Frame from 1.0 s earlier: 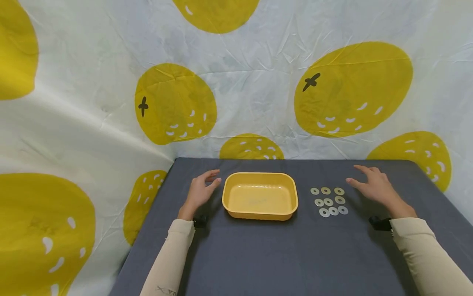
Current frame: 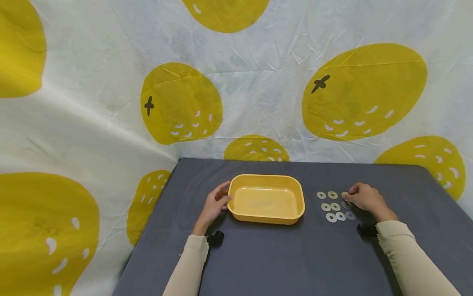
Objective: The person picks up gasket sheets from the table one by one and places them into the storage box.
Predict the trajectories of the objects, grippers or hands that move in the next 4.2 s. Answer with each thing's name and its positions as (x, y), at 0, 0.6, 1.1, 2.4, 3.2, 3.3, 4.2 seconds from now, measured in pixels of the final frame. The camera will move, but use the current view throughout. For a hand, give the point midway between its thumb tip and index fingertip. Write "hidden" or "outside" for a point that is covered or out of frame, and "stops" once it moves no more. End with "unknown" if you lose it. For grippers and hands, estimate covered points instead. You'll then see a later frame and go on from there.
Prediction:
round metal gasket: (345, 196) (346, 194) (345, 194) (310, 170) (277, 171) (273, 171) (251, 180)
right hand: (355, 197) (356, 197) (352, 192) (317, 169) (283, 170) (278, 171) (255, 180)

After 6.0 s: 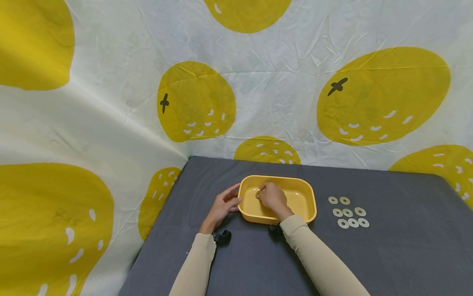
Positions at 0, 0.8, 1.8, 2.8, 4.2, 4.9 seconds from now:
round metal gasket: (360, 211) (360, 211) (360, 211) (359, 213) (357, 204) (343, 189)
right hand: (263, 193) (266, 183) (357, 188) (366, 213) (365, 203) (350, 189)

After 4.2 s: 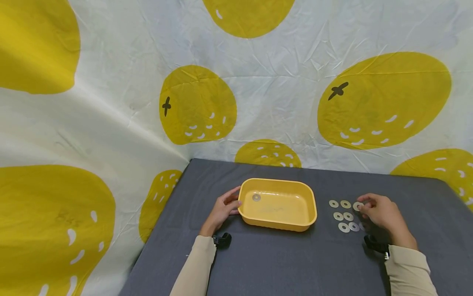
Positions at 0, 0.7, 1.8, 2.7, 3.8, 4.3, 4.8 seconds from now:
round metal gasket: (358, 206) (344, 191) (298, 193) (269, 189) (268, 196) stops
right hand: (366, 205) (351, 192) (304, 193) (276, 188) (274, 196) stops

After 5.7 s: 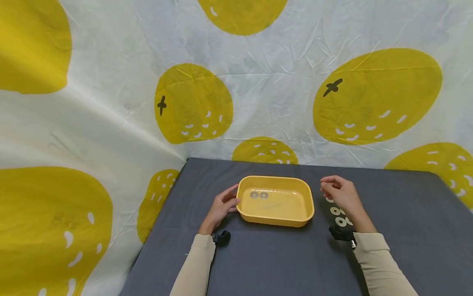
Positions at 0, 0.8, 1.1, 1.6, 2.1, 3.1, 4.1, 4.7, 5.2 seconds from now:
round metal gasket: (342, 199) (342, 199) (341, 199) (342, 199) (344, 199) (341, 188) (299, 189) (278, 189) (271, 190)
right hand: (326, 183) (350, 199) (350, 200) (352, 201) (352, 198) (346, 188) (306, 189) (284, 188) (277, 189)

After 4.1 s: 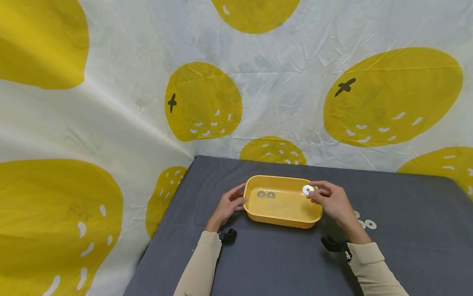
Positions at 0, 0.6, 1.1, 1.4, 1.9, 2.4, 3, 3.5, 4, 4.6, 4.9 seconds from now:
round metal gasket: (308, 190) (286, 189) (279, 191) (279, 195) stops
right hand: (315, 190) (292, 188) (285, 190) (285, 194) (286, 195) (286, 197) (296, 178) (340, 194) (347, 203) stops

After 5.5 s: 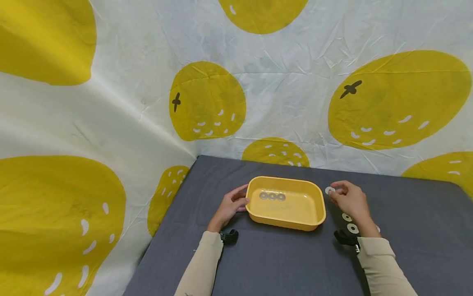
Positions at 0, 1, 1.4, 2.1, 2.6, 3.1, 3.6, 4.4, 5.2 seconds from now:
round metal gasket: (330, 191) (296, 188) (292, 190) (291, 197) stops
right hand: (336, 190) (303, 187) (297, 190) (295, 196) (294, 197) (295, 198) (299, 182) (357, 201) (364, 217)

